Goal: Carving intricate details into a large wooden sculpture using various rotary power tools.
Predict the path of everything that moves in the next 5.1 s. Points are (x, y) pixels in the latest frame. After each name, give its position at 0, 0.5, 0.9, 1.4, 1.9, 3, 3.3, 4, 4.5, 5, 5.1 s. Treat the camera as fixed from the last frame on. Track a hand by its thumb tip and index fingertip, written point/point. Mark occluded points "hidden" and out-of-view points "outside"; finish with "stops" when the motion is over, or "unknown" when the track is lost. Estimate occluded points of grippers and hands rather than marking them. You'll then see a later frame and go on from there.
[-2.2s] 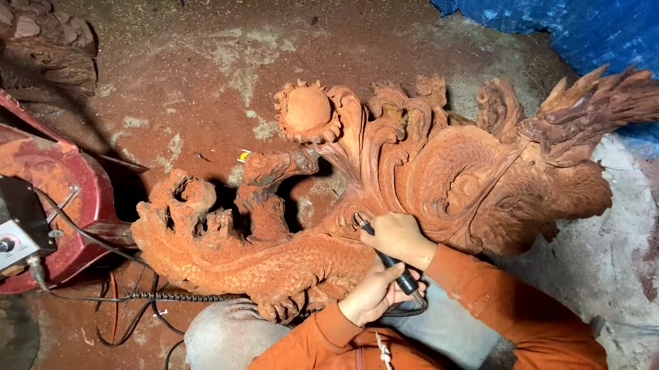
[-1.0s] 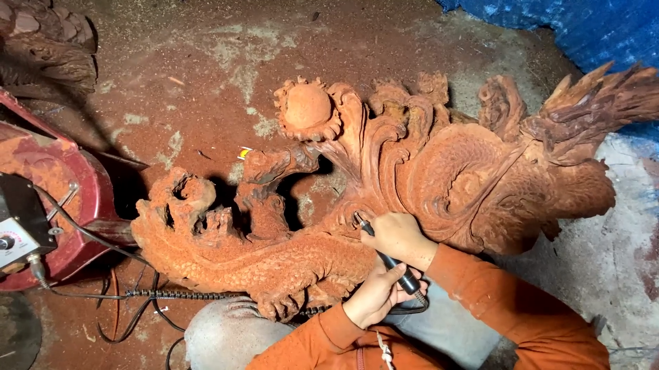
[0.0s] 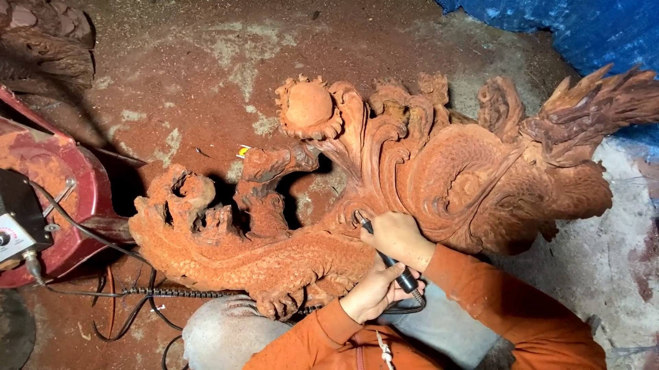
black rotary carving handpiece: (388, 258) (390, 258) (400, 267) (410, 267) (414, 268) (428, 256) stops
left hand: (401, 264)/(406, 260) (402, 266)/(406, 262) (417, 290)/(412, 267) (419, 285)/(429, 286) (425, 274)/(424, 252) (438, 258)/(444, 254) stops
right hand: (366, 230)/(382, 235) (368, 232)/(382, 233) (385, 243)/(400, 249) (397, 237)/(407, 251) (377, 249)/(399, 250) (387, 240)/(401, 234) (383, 240)/(397, 233) (385, 235)/(399, 233) (385, 234)/(396, 225) (390, 238)/(398, 230) (388, 234)/(402, 227)

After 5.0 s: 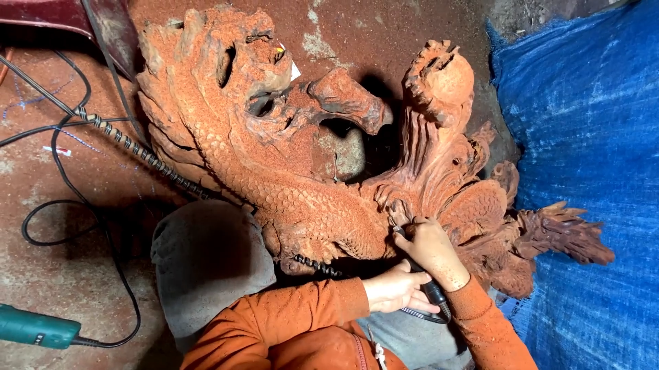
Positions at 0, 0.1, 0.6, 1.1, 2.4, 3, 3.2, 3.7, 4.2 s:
black rotary carving handpiece: (419, 269) (419, 270) (420, 269) (417, 267) (416, 277) (396, 287) (382, 274) (370, 199) (378, 196)
left hand: (425, 278)/(423, 270) (426, 277)/(426, 272) (427, 277)/(426, 272) (423, 275)/(413, 260) (424, 286)/(419, 281) (407, 299)/(413, 294) (397, 294)/(401, 278) (377, 210)/(366, 186) (392, 212)/(386, 190)
right hand: (400, 239)/(407, 237) (399, 235)/(410, 236) (401, 236)/(407, 236) (398, 234)/(408, 234) (400, 246)/(409, 249) (388, 252)/(391, 256) (396, 244)/(382, 250) (392, 198)/(376, 194) (390, 201)/(373, 194)

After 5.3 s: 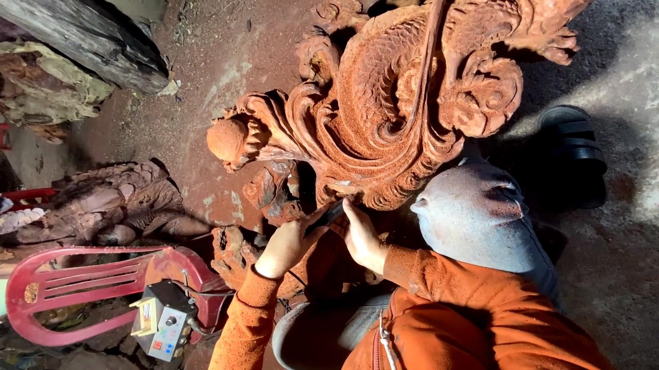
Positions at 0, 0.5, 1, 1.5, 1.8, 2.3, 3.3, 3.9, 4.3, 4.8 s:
left hand: (324, 228)/(327, 206) (327, 228)/(330, 207) (323, 229)/(325, 209) (326, 232)/(326, 212) (326, 231)/(326, 211) (329, 229)/(329, 209) (325, 235)/(320, 213) (325, 236)/(320, 213) (329, 235)/(327, 213) (324, 238)/(320, 218)
right hand: (346, 196)/(340, 205) (350, 198)/(341, 204) (346, 200)/(339, 211) (347, 201)/(342, 211) (350, 199)/(344, 209) (351, 199)/(347, 210) (337, 202)/(330, 214) (336, 201)/(329, 216) (349, 201)/(344, 213) (336, 203)/(334, 217)

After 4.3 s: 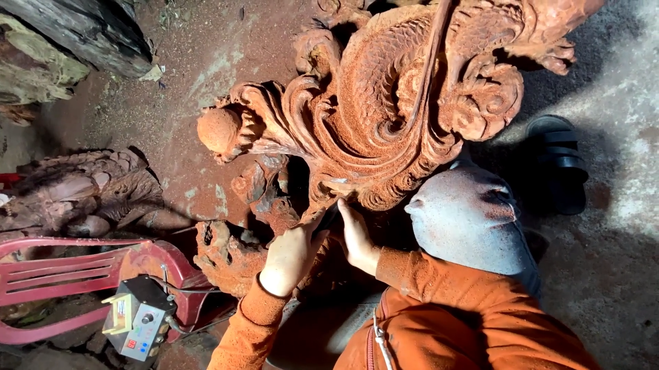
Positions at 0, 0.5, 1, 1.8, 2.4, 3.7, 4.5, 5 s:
black rotary carving handpiece: (320, 225) (317, 228) (320, 226) (321, 228) (325, 228) (358, 218) (354, 210) (353, 214)
left hand: (323, 233)/(321, 210) (318, 235)/(314, 214) (323, 234)/(319, 215) (325, 235)/(320, 216) (329, 234)/(324, 213) (353, 229)/(350, 221) (354, 214)/(355, 203) (356, 219)/(355, 207)
right hand: (343, 199)/(337, 210) (331, 200)/(327, 214) (337, 197)/(332, 211) (335, 197)/(331, 214) (345, 200)/(339, 214) (378, 192)/(375, 202) (377, 189)/(375, 201) (370, 189)/(368, 200)

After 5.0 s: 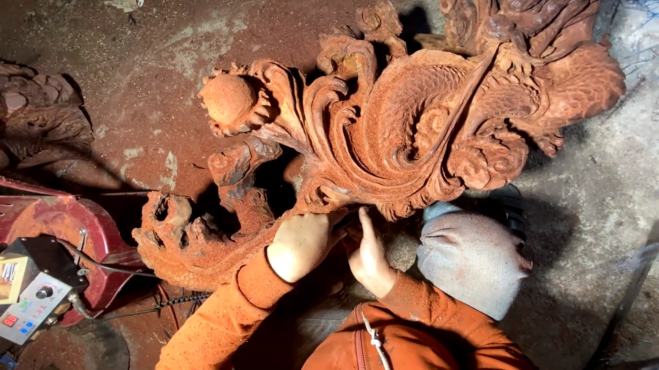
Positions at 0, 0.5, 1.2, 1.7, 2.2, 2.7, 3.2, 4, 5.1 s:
black rotary carving handpiece: (339, 224) (399, 273) (438, 225) (438, 226) (445, 223) (444, 223) (439, 224) (447, 222) (439, 224)
left hand: (344, 231)/(343, 218) (383, 306)/(409, 276) (469, 259)/(481, 236) (462, 236)/(470, 229) (460, 237)/(466, 230) (459, 236)/(473, 228) (459, 231)/(468, 223) (468, 229)/(475, 225) (469, 232)/(476, 226)
right hand: (362, 205)/(354, 214) (398, 227)/(387, 241) (411, 208)/(421, 222) (409, 210)/(420, 219) (420, 206)/(434, 213) (421, 210)/(434, 215) (415, 207)/(428, 216) (433, 221)/(429, 210) (405, 213)/(420, 223)

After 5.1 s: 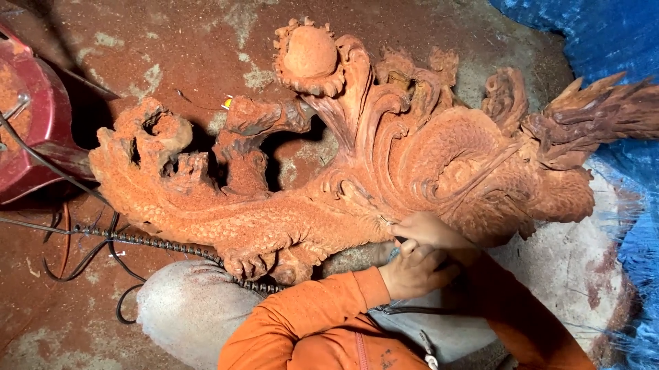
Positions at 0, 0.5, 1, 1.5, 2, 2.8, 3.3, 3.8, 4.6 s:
black rotary carving handpiece: (421, 254) (421, 254) (412, 251) (420, 255) (410, 263) (361, 248) (356, 240) (355, 237) (353, 242)
left hand: (451, 271)/(458, 267) (451, 274)/(457, 269) (447, 276)/(449, 266) (445, 266)/(451, 270) (428, 289)/(444, 286) (364, 255)/(372, 227) (357, 248)/(367, 221) stops
right hand: (390, 233)/(396, 246) (390, 231)/(392, 243) (391, 234)/(393, 240) (392, 230)/(401, 249) (391, 231)/(392, 249) (374, 226)/(367, 239) (370, 223)/(362, 235) (365, 220)/(355, 228) (365, 226)/(354, 237)

